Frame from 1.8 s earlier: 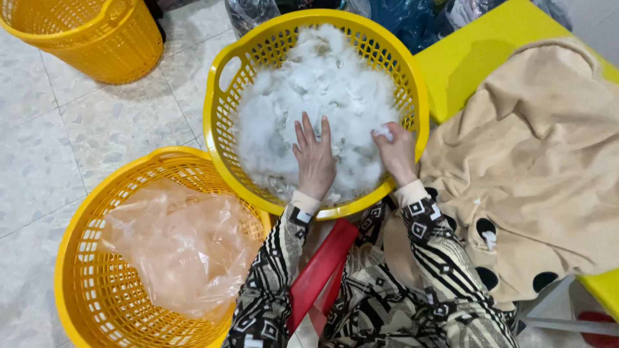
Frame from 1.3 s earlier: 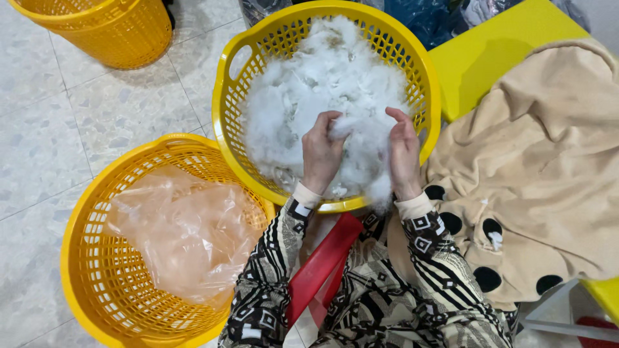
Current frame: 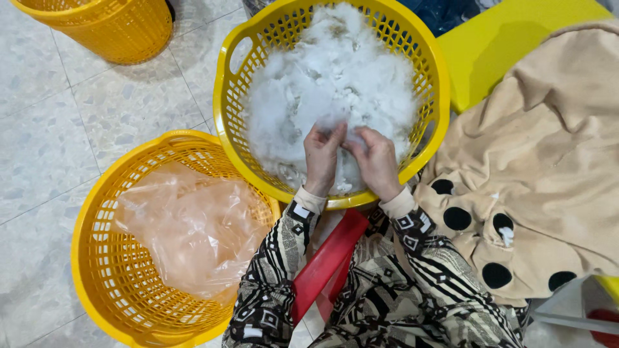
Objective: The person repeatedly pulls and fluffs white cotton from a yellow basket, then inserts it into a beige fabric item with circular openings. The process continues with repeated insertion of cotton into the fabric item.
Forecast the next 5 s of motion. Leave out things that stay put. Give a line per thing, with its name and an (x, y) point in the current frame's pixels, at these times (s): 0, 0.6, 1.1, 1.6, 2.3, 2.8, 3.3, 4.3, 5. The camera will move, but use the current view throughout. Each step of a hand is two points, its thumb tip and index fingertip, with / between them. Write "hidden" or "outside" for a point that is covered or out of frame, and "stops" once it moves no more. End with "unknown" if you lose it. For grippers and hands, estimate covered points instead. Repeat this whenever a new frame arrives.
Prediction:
white cotton stuffing: (329, 99) (336, 98) (339, 102) (342, 97) (349, 99) (335, 97) (325, 100) (336, 100) (342, 105)
left hand: (341, 127)/(342, 121) (261, 76)/(255, 64) (357, 126)/(355, 115) (376, 170)/(360, 117) (370, 143)/(365, 100) (285, 123)/(280, 110) (323, 154)/(290, 108) (344, 162)/(333, 166) (316, 166)/(308, 160)
right hand: (347, 144)/(351, 134) (382, 159)/(386, 157) (398, 157)/(414, 137) (388, 163)/(391, 145) (487, 91)/(492, 88) (344, 137)/(347, 139) (336, 140)/(330, 128) (380, 96)/(387, 95) (424, 60)/(424, 58)

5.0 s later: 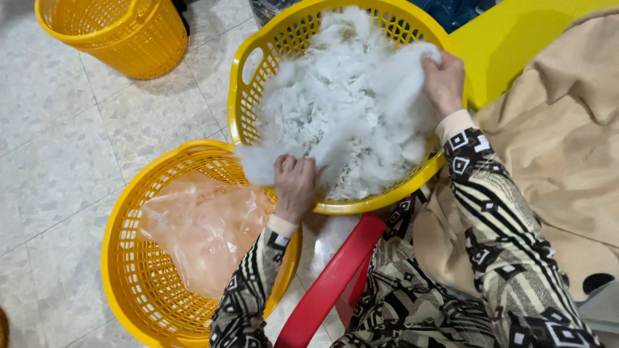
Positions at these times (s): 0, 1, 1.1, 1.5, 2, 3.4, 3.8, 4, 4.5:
white cotton stuffing: (343, 108) (336, 101) (336, 101) (337, 104) (330, 104) (330, 108) stops
left hand: (320, 171)/(312, 165) (341, 126)/(350, 134) (344, 130)/(351, 136) (352, 158)/(346, 167) (289, 145)/(297, 145) (306, 132)/(303, 110) (371, 152)/(367, 132) (371, 153)/(368, 158) (323, 141)/(326, 133)
right hand: (425, 57)/(425, 55) (368, 133)/(375, 111) (359, 127)/(362, 124) (430, 59)/(424, 65) (369, 143)/(368, 115) (381, 151)/(393, 149) (378, 144)/(384, 146) (389, 137)/(393, 140) (434, 97)/(433, 83)

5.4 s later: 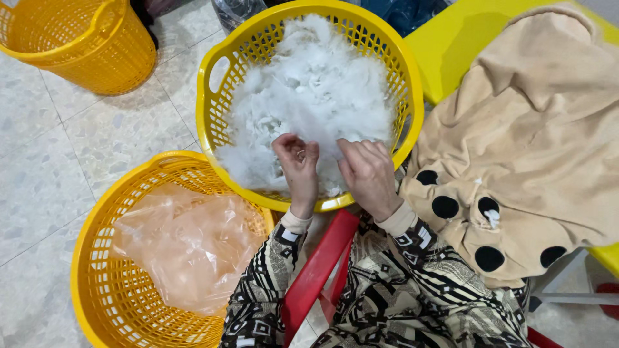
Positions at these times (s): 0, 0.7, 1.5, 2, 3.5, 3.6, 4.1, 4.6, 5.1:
left hand: (316, 143)/(304, 138) (285, 131)/(259, 99) (307, 132)/(306, 142) (325, 147)/(325, 147) (274, 116)/(252, 86) (283, 129)/(264, 102) (291, 157)/(296, 141) (284, 131)/(292, 132) (177, 100)/(193, 104)
right hand: (341, 160)/(340, 144) (374, 150)/(376, 144) (438, 116)/(445, 122) (340, 142)/(344, 138) (393, 124)/(398, 99) (392, 132)/(394, 99) (373, 148)/(381, 120) (314, 154)/(314, 143) (344, 175)/(342, 176)

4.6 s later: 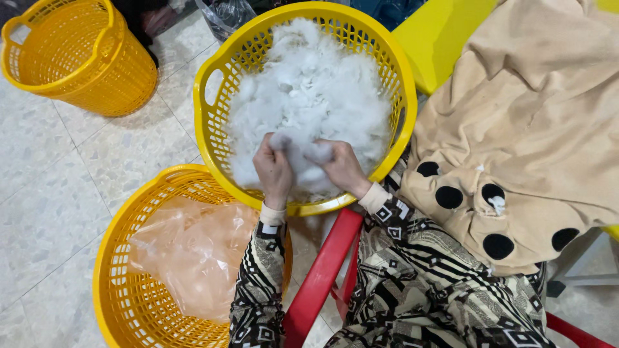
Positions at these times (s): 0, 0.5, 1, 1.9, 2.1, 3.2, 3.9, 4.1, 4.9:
left hand: (276, 136)/(285, 136) (169, 114)/(186, 116) (282, 137)/(290, 128) (258, 139)/(223, 109) (246, 133)/(211, 97) (296, 144)/(296, 141) (267, 96)/(264, 100) (262, 100)/(254, 102) (323, 145)/(314, 120)
right hand: (309, 156)/(309, 145) (343, 175)/(341, 175) (302, 163)/(303, 144) (380, 116)/(368, 89) (348, 164)/(345, 142) (326, 168)/(317, 153) (340, 182)/(324, 171) (352, 202)/(336, 192) (346, 157)/(347, 140)

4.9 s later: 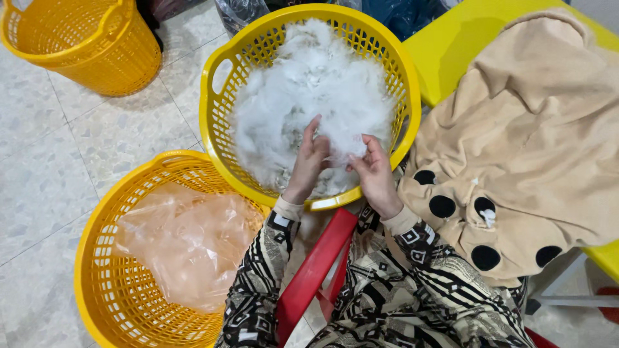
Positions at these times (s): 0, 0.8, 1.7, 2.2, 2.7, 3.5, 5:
left hand: (328, 143)/(321, 118) (267, 134)/(264, 131) (328, 158)/(333, 153) (262, 136)/(255, 112) (280, 143)/(275, 132) (204, 107)/(206, 113) (172, 143)/(185, 142)
right hand: (350, 155)/(352, 139) (403, 164)/(400, 163) (384, 159)/(380, 154) (369, 163)/(374, 120) (319, 160)/(334, 127) (408, 108)/(406, 121) (357, 152)/(365, 145)

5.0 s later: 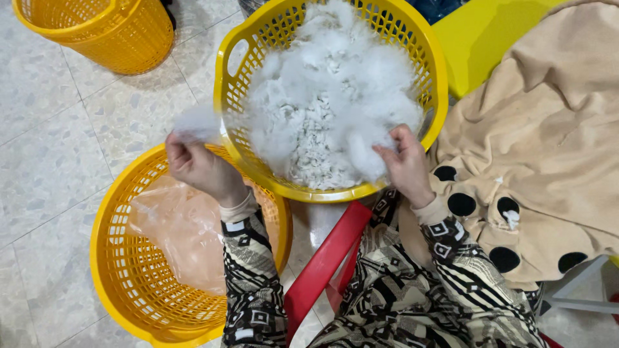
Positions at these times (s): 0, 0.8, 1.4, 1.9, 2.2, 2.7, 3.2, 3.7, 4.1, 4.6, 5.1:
white cotton stuffing: (332, 99) (323, 102) (325, 103) (325, 103) (323, 104) (325, 106) (321, 107) (327, 112) (324, 103) (321, 111) (325, 106)
left hand: (187, 132)/(200, 131) (316, 164)/(331, 148) (243, 137)/(238, 134) (283, 140)/(292, 130) (209, 159)/(227, 162) (292, 164)/(266, 121) (309, 165)/(316, 148) (254, 137)/(251, 130) (277, 141)/(286, 125) (188, 181)/(182, 138) (325, 164)/(316, 136)
right hand: (374, 147)/(383, 140) (358, 144)/(361, 145) (333, 159)/(325, 138) (325, 168)/(317, 157) (350, 170)/(353, 172) (364, 156)/(360, 167) (334, 169)/(334, 138) (413, 131)/(415, 124) (302, 159)/(308, 122) (350, 167)/(344, 154) (333, 170)/(335, 159)

